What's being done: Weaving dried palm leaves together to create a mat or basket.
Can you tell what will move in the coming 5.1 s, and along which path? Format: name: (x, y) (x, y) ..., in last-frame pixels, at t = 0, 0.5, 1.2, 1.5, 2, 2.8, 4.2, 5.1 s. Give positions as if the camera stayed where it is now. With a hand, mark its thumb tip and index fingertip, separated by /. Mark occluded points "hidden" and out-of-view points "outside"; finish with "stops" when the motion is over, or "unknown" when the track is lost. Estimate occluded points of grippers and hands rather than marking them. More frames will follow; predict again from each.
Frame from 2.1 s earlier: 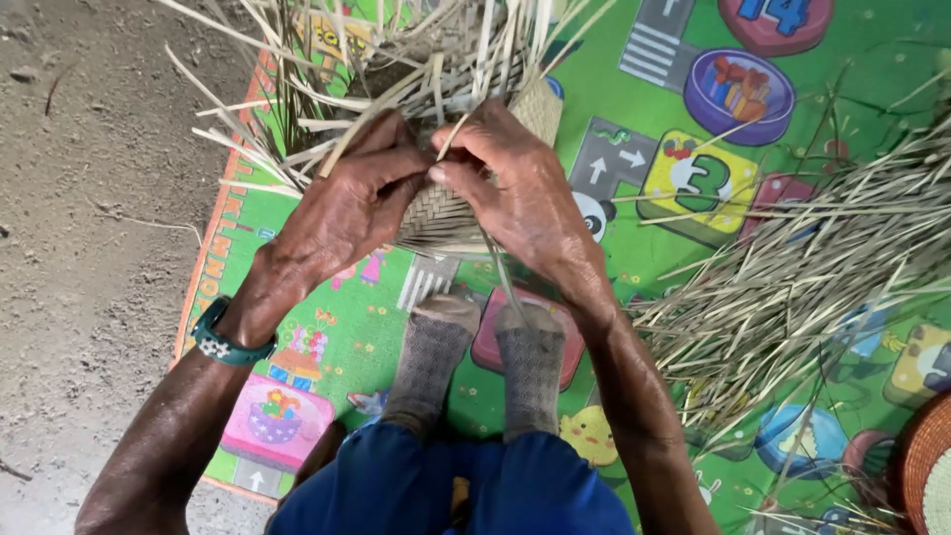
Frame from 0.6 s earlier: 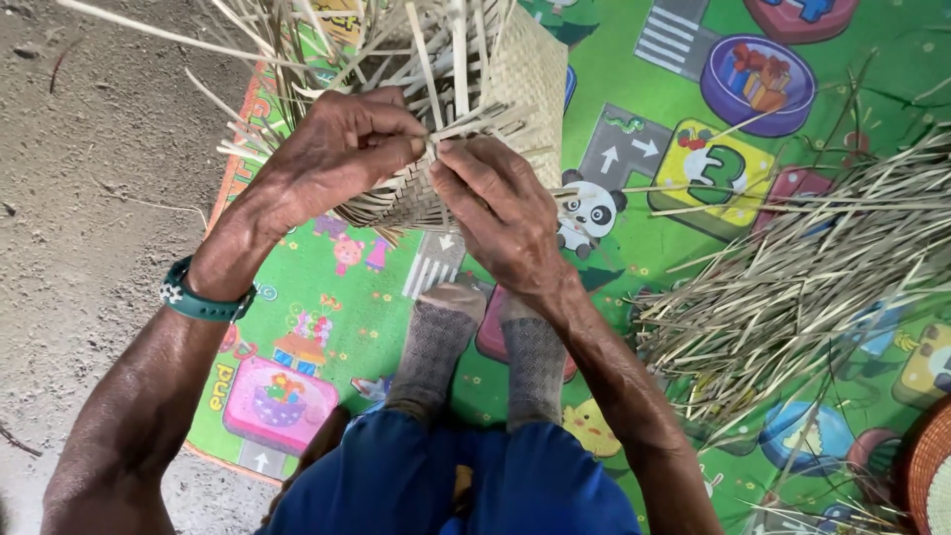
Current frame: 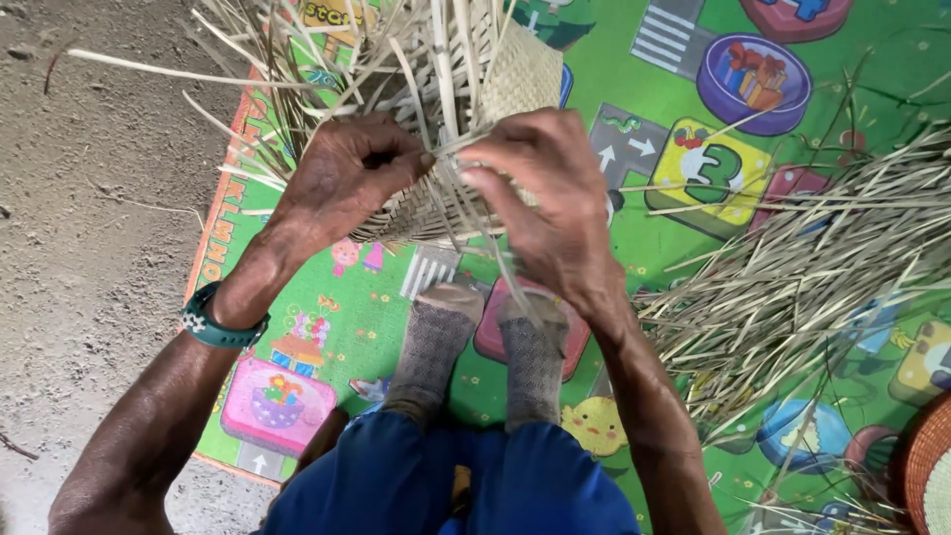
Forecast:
left hand: (423, 168)/(420, 174) (430, 173)/(432, 173) (433, 178)/(433, 175) (434, 177)/(428, 184) (420, 171)/(422, 172) (414, 162)/(417, 177) (415, 160)/(417, 141) (400, 160)/(409, 140)
right hand: (467, 172)/(464, 161) (453, 172)/(443, 169) (431, 154)/(442, 150) (448, 78)/(448, 62) (442, 179)/(439, 166) (445, 169)/(427, 174) (439, 154)/(436, 142) (427, 160)/(421, 144)

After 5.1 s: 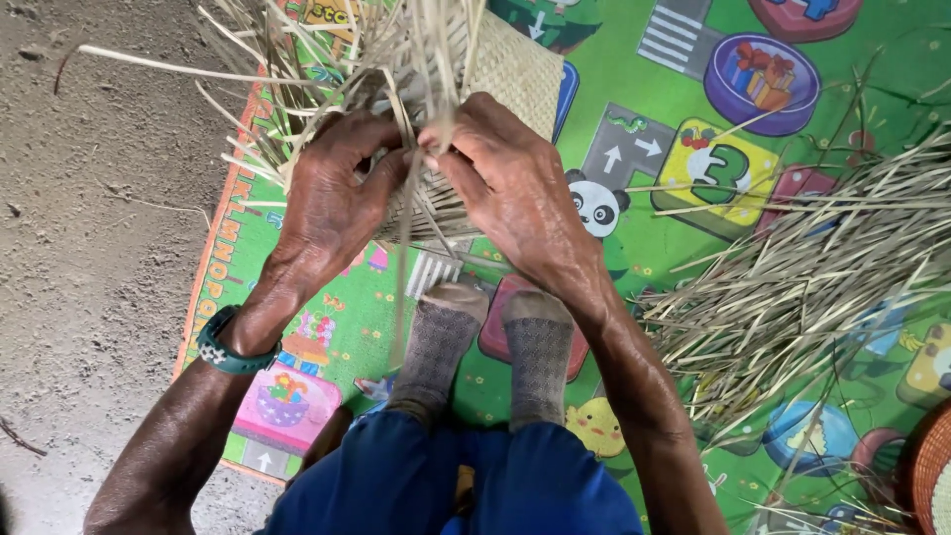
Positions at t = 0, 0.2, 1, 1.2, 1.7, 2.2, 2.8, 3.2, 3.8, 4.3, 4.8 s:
left hand: (405, 161)/(414, 141) (408, 165)/(423, 147) (411, 143)/(405, 170) (412, 144)/(405, 173) (424, 158)/(422, 167) (422, 167)/(429, 164) (441, 182)/(459, 149) (439, 174)/(454, 151) (433, 163)/(448, 172) (444, 171)/(452, 133) (449, 166)/(456, 150)
right hand: (433, 163)/(427, 147) (435, 163)/(423, 145) (444, 210)/(419, 205) (442, 214)/(424, 207) (455, 171)/(461, 154) (457, 182)/(454, 156) (462, 126)/(447, 137) (478, 154)/(492, 156) (462, 169)/(447, 169) (483, 138)/(477, 133) (463, 173)/(455, 168)

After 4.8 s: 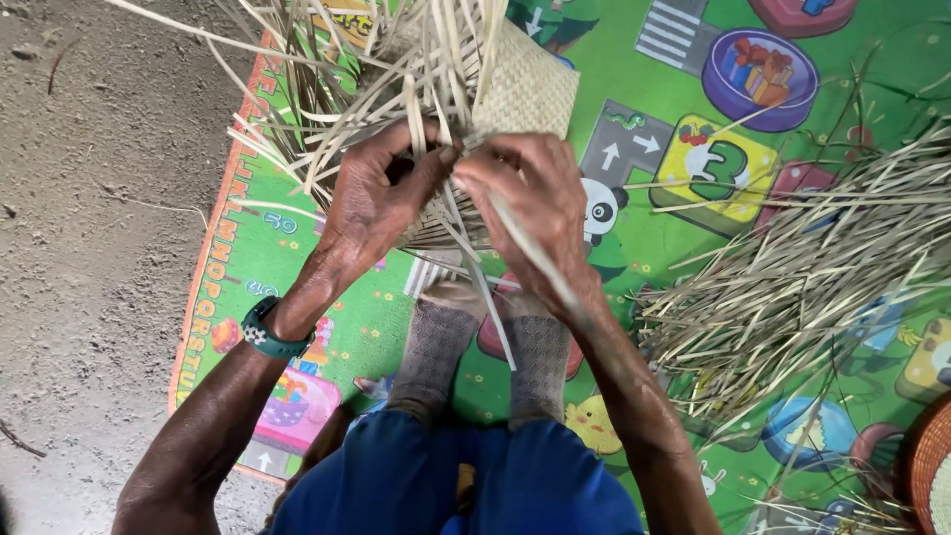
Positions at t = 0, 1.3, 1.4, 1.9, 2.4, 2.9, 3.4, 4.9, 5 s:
partly woven palm-leaf basket: (449, 140) (458, 144) (461, 146) (470, 154) (475, 163) (469, 159) (458, 159) (479, 156) (479, 155)
left hand: (452, 166)/(459, 149) (463, 163)/(449, 173) (471, 166)/(457, 188) (451, 201)/(448, 208) (457, 198)/(445, 205) (460, 188)/(448, 208) (401, 191)/(398, 211) (432, 212)/(432, 198) (434, 210)/(434, 192)
right hand: (465, 172)/(458, 167) (469, 192)/(470, 186) (452, 228)/(447, 221) (380, 261)/(361, 265) (366, 268)/(337, 274) (468, 205)/(446, 167) (456, 221)/(442, 176) (451, 178)/(420, 165) (444, 178)/(419, 156)

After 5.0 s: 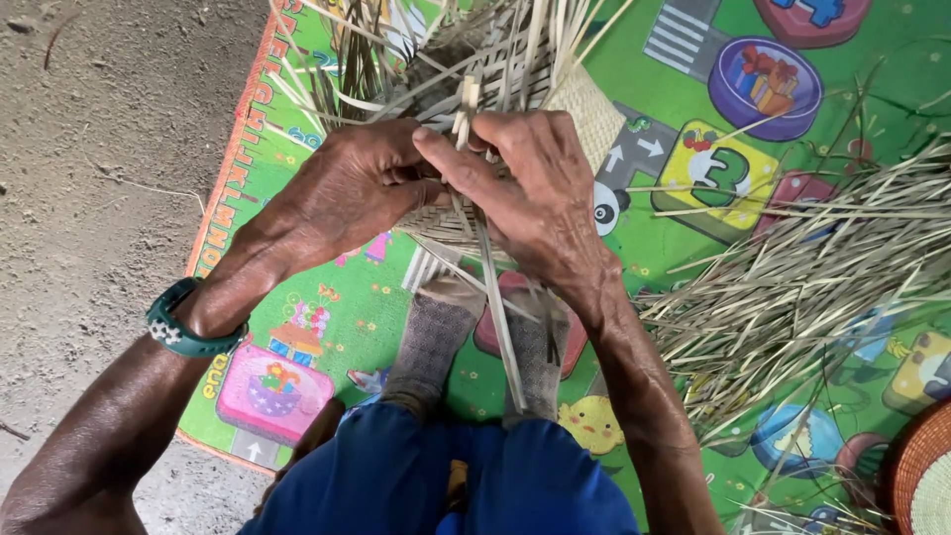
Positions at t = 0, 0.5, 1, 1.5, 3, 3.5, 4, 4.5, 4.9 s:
left hand: (436, 197)/(436, 178) (430, 192)/(427, 189) (449, 182)/(433, 190) (462, 182)/(445, 199) (468, 186)/(481, 180) (471, 211)/(487, 208) (454, 171)/(467, 194) (463, 181)/(472, 195) (474, 179)/(475, 191)
right hand: (448, 164)/(423, 139) (483, 147)/(481, 158) (493, 163)/(513, 171) (552, 136)/(570, 101) (490, 169)/(486, 157) (488, 168)/(486, 160) (484, 240)/(474, 197) (500, 197)/(512, 174) (492, 197)/(486, 195)

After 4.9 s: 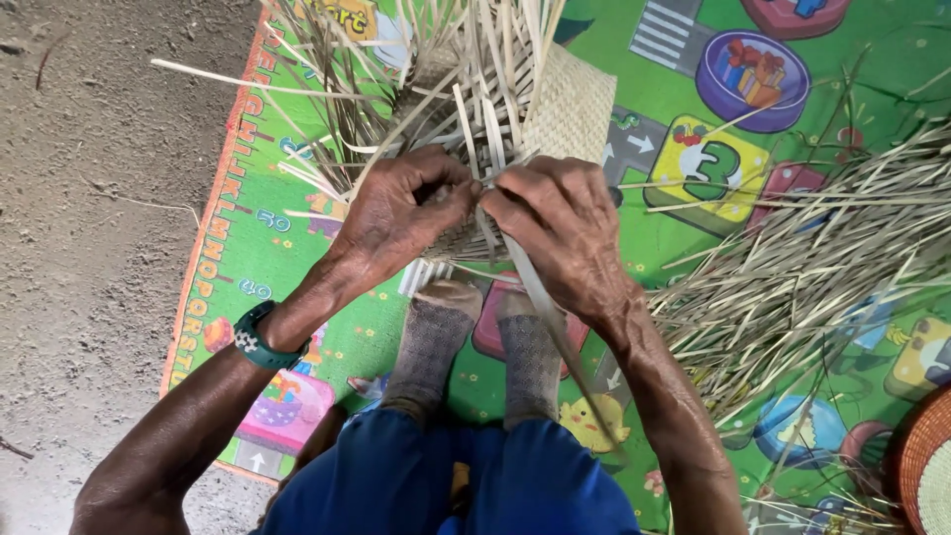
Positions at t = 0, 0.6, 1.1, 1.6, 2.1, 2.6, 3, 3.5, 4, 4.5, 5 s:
left hand: (470, 187)/(471, 199) (475, 208)/(479, 203) (465, 205)/(469, 203) (468, 197)/(473, 176) (459, 192)/(467, 173) (444, 170)/(445, 179) (452, 156)/(439, 181) (464, 157)/(450, 185) (481, 176)/(460, 197) (458, 174)/(460, 166) (469, 176)/(474, 168)
right hand: (488, 205)/(482, 203) (508, 143)/(521, 100) (487, 188)/(488, 181) (505, 169)/(495, 157) (480, 193)/(500, 185) (474, 264)/(484, 219) (514, 278)/(506, 279) (495, 187)/(483, 164) (500, 142)/(494, 156) (496, 185)/(490, 156) (501, 154)/(489, 165)

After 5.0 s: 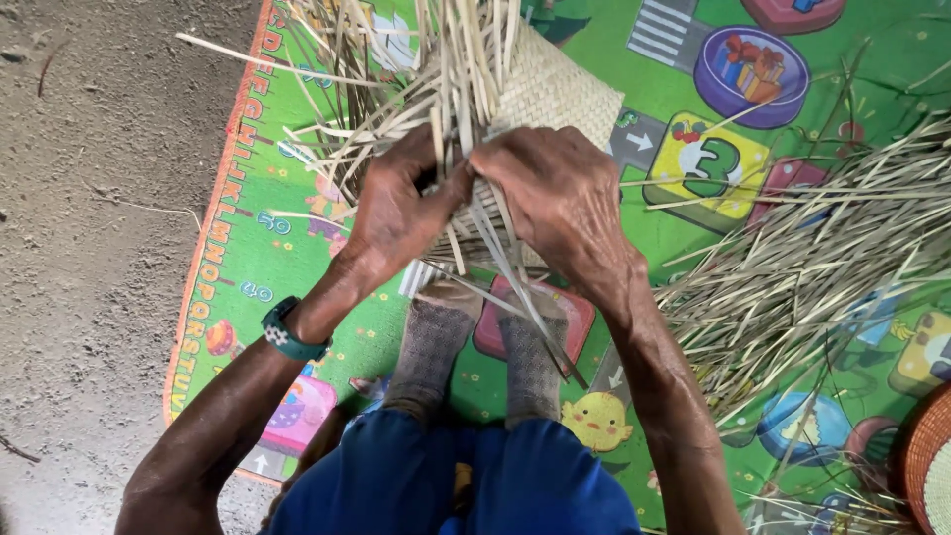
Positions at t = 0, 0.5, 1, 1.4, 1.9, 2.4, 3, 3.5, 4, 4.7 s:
left hand: (469, 174)/(473, 166) (451, 152)/(454, 146) (451, 152)/(453, 145) (439, 155)/(438, 151) (444, 157)/(451, 159) (434, 153)/(439, 156) (447, 171)/(434, 170) (462, 171)/(416, 164) (449, 163)/(443, 129) (421, 159)/(425, 195)
right hand: (500, 152)/(488, 163) (535, 117)/(528, 101) (463, 191)/(475, 203) (459, 232)/(475, 174) (449, 202)/(448, 167) (457, 262)/(459, 251) (507, 178)/(466, 152) (477, 167)/(457, 157) (454, 170)/(465, 63) (463, 186)/(447, 155)

